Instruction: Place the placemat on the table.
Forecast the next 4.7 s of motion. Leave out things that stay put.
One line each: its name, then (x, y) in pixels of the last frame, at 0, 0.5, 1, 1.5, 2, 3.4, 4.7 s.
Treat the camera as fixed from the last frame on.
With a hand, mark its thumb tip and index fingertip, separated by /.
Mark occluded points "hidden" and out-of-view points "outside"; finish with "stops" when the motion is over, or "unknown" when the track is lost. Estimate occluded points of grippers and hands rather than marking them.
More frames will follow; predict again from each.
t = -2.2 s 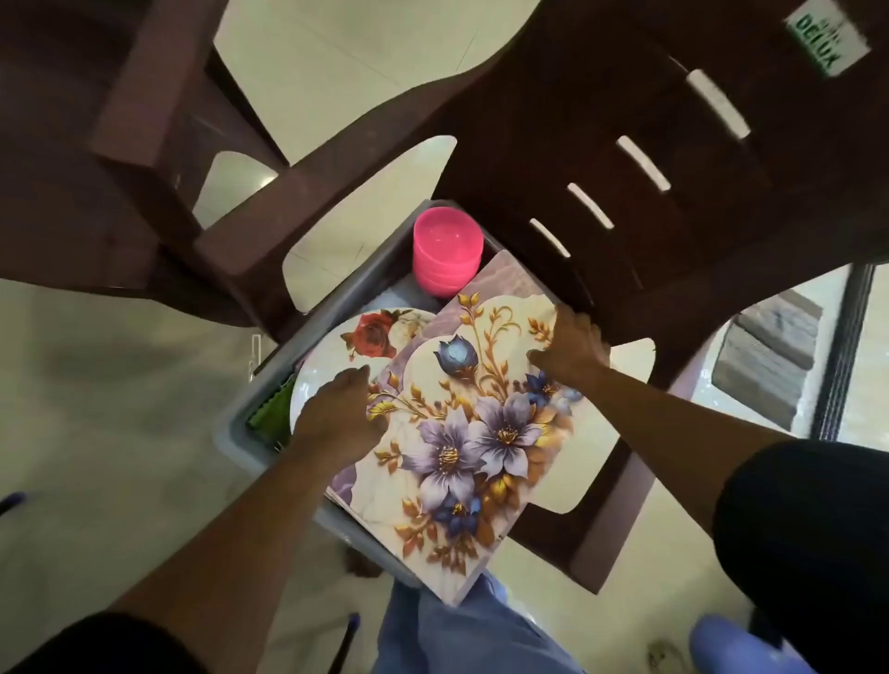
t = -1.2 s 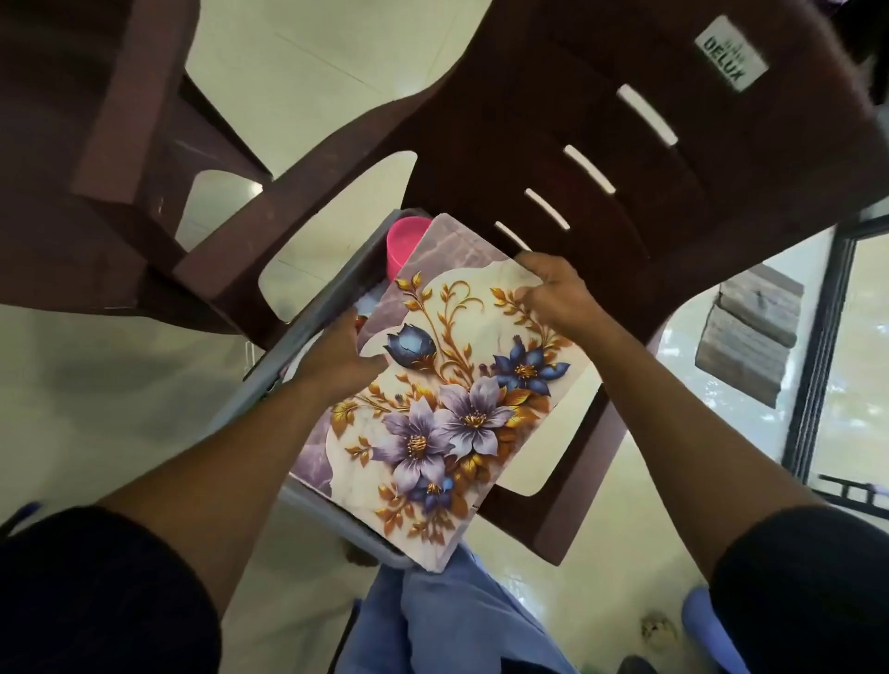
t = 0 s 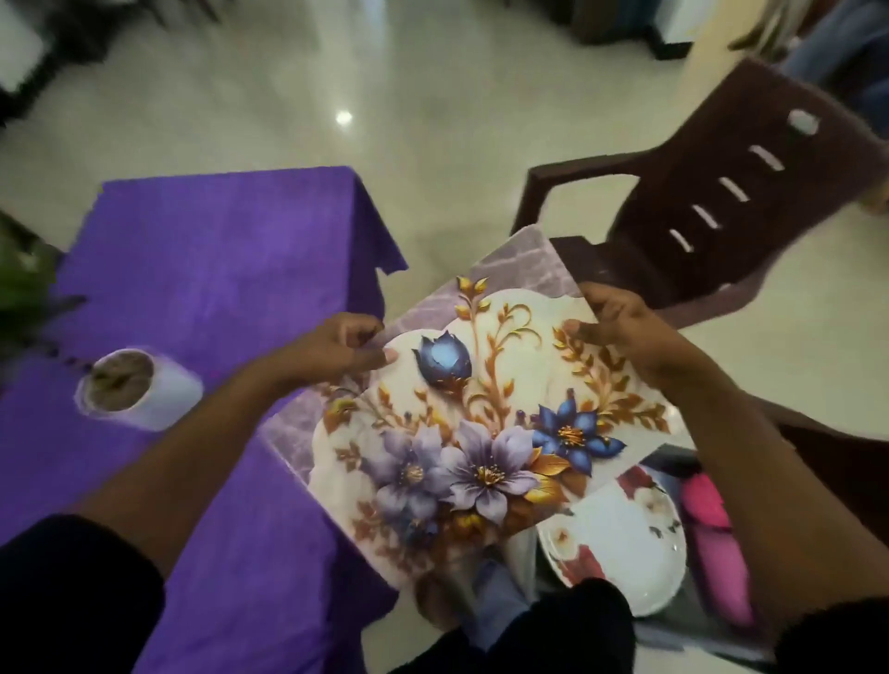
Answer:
floral placemat: (472, 413) (280, 498) (176, 626) outside outside outside outside
left hand: (387, 357)/(376, 358) (109, 627)/(108, 633) outside outside outside outside outside
right hand: (565, 330)/(555, 308) (318, 368)/(304, 353) (173, 472)/(168, 462) (149, 547)/(137, 538) (145, 572)/(137, 547) (143, 559)/(128, 534) (171, 535)/(157, 511)

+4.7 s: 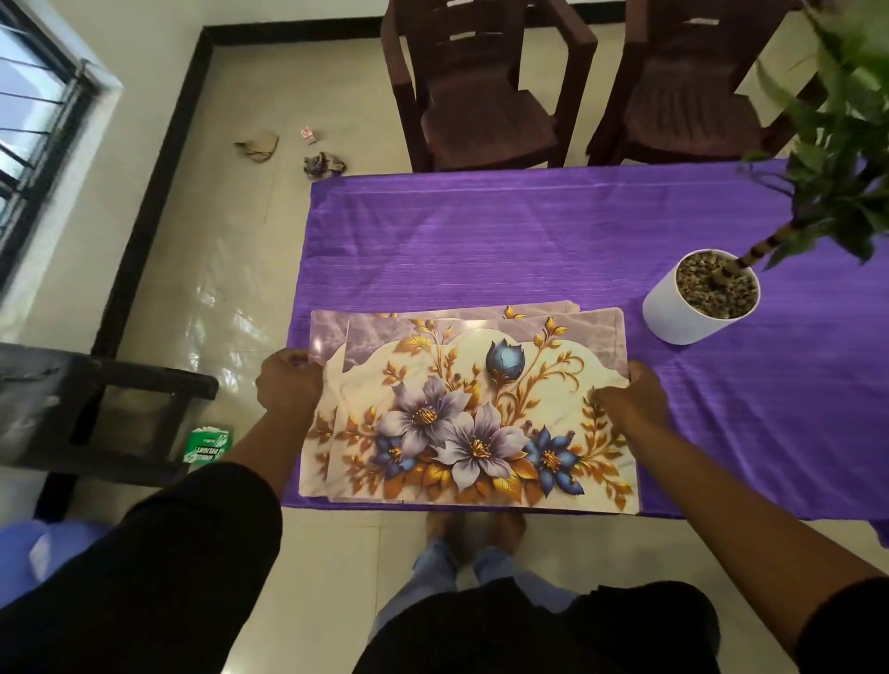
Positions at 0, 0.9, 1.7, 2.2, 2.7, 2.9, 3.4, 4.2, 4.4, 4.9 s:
floral placemat: (481, 407) (468, 405) (476, 423) (496, 422) (614, 482) (713, 506) (859, 466) outside (884, 408) outside
floral placemat: (320, 410) hidden (396, 384) stops
left hand: (318, 358)/(312, 357) (340, 378)/(341, 350) (357, 392)/(350, 373) (358, 389)/(363, 378) (471, 416)/(473, 400) (567, 420)/(570, 401) (741, 419)/(708, 390) (799, 389)/(748, 336) (803, 383)/(750, 331) (804, 382)/(749, 354)
right hand: (591, 393)/(611, 375) (585, 385)/(596, 361) (583, 414)/(596, 375) (628, 434)/(625, 391) (784, 499)/(783, 469) outside outside outside outside outside

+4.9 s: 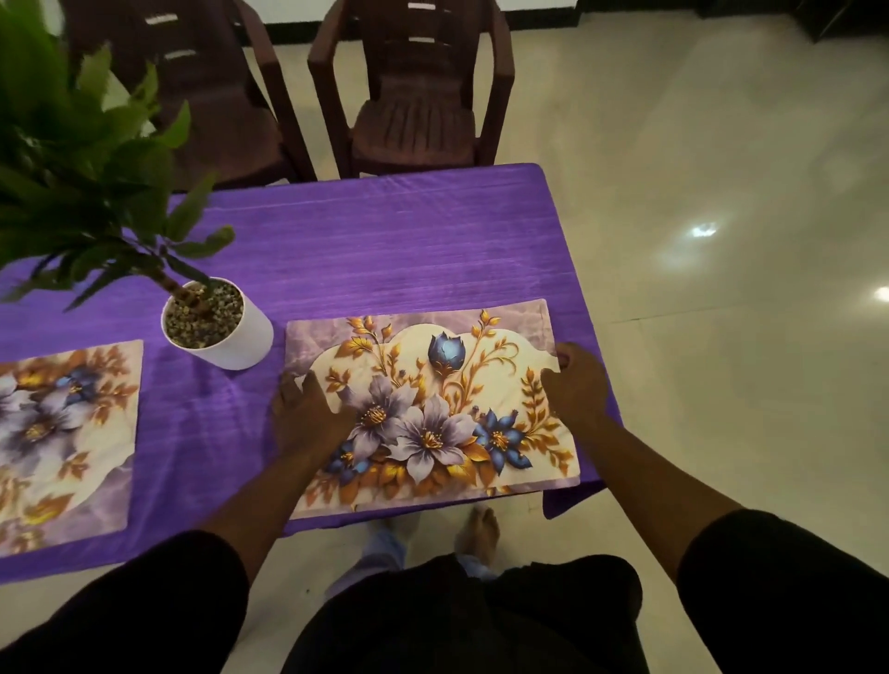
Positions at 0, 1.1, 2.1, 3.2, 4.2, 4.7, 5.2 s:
floral placemat: (431, 407) (501, 334) (493, 348) (492, 347) (503, 333) (589, 292) (612, 225)
floral placemat: hidden (426, 428) (431, 444) (435, 442) (446, 427) stops
floral placemat: hidden hidden hidden hidden hidden (578, 390) (620, 335)
left hand: (347, 397)/(307, 376) (461, 500)/(446, 448) (480, 512)/(476, 474) (451, 522)/(445, 457) (346, 373)/(359, 359) (482, 361)/(476, 354) (521, 341)/(505, 333)
right hand: (545, 371)/(551, 356) (609, 339)/(609, 313) (593, 342)/(592, 323) (597, 350)/(593, 331) (617, 330)/(609, 303) (669, 258)/(670, 247) (689, 172)/(683, 158)

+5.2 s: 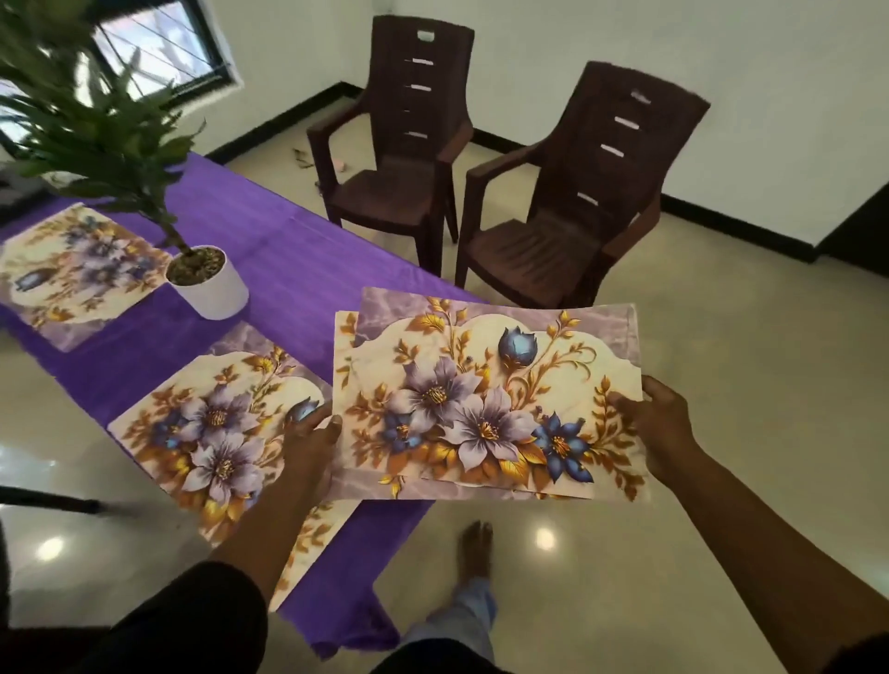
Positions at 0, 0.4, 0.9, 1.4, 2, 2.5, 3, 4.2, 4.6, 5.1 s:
floral placemat: (493, 392) (487, 339) (393, 308) (383, 334) (355, 332) (314, 304) (265, 295) (233, 272) (219, 264) (214, 262)
floral placemat: (417, 489) (447, 434) (410, 388) (441, 383) (432, 396) (389, 397) (400, 366) (407, 372) stops
left hand: (339, 424)/(344, 411) (364, 387)/(366, 380) (328, 380)/(318, 366) (401, 383)/(373, 384) (426, 367)/(413, 384) (425, 354)/(421, 373) (404, 263)/(387, 291) (304, 190)/(269, 226) (276, 189)/(236, 207) (271, 185)/(234, 211)
right hand: (608, 399)/(612, 383) (586, 283)/(586, 273) (441, 195)/(432, 194) (411, 210)/(404, 211) (385, 201)/(371, 199) (287, 176)/(280, 172) (251, 182)/(241, 168) (253, 182)/(217, 188) (233, 173)/(193, 180) (226, 167)/(186, 175)

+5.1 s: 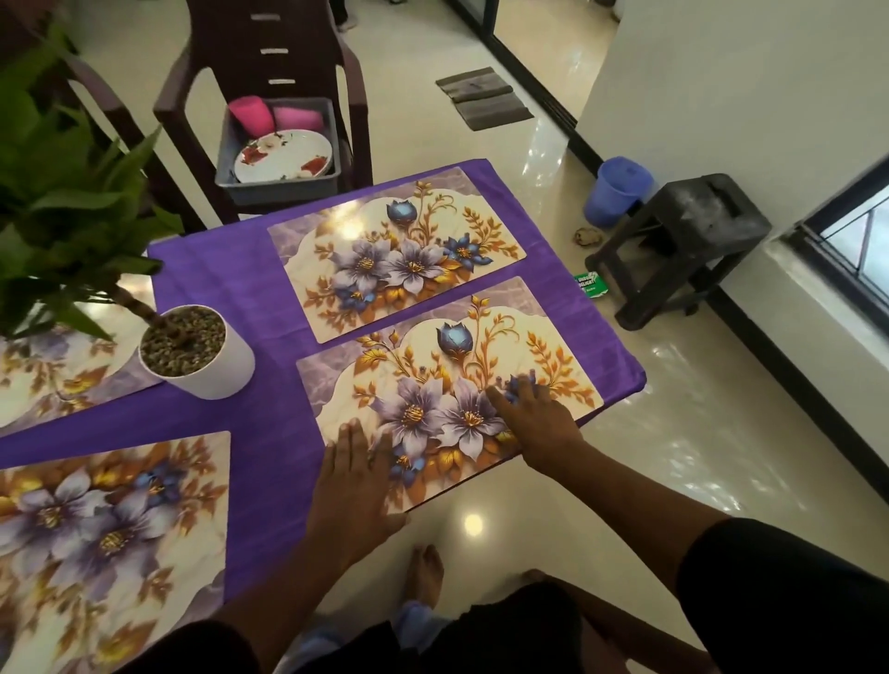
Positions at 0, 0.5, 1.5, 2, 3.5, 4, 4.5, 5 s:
floral placemat: (83, 563) (83, 563) (83, 563) (114, 525) (72, 550) (58, 554) (45, 577) outside
left hand: (416, 512)/(381, 430) (401, 515)/(370, 432) (405, 521)/(373, 430) (188, 545)/(147, 500) outside outside outside outside
right hand: (520, 451)/(494, 384) (513, 449)/(483, 386) (516, 457)/(486, 393) (311, 532)/(282, 483) outside/(43, 600) outside/(51, 592) outside/(54, 607) (8, 602)/(33, 537)

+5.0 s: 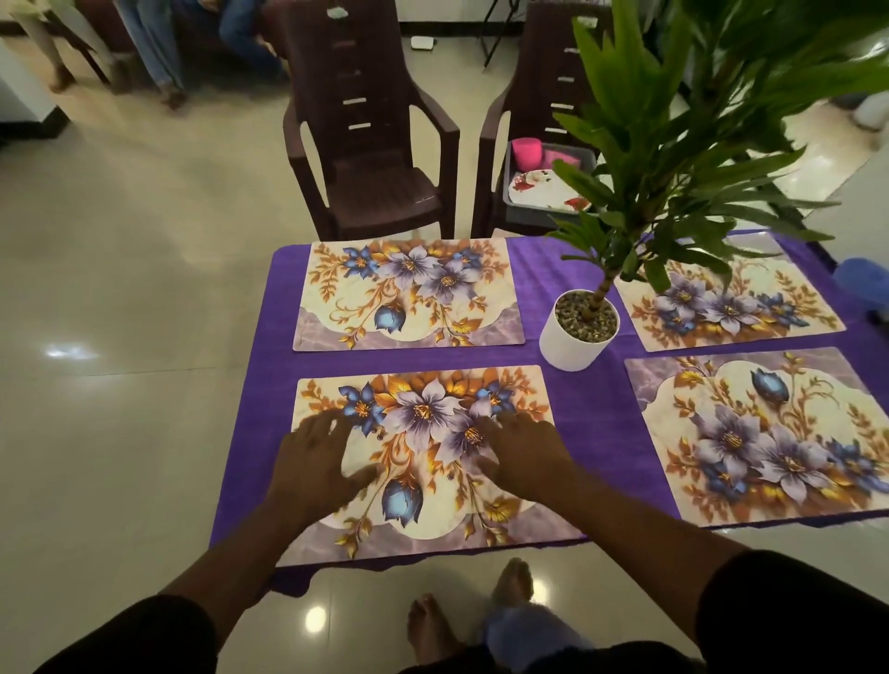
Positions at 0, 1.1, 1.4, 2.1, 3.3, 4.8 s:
floral placemat: (725, 292) (725, 292) (725, 292) (725, 292) (708, 288) (694, 282)
floral placemat: (408, 292) (414, 285) (408, 280) (400, 279) (459, 268) (459, 268)
left hand: (382, 465)/(352, 416) (378, 371)/(351, 324) (371, 377)/(346, 325) (375, 368)/(356, 325) (695, 366)/(672, 329) (694, 355)/(667, 308)
right hand: (473, 454)/(478, 416) (472, 379)/(476, 330) (471, 375)/(471, 325) (470, 366)/(472, 324) (741, 365)/(749, 339) (757, 350)/(762, 321)

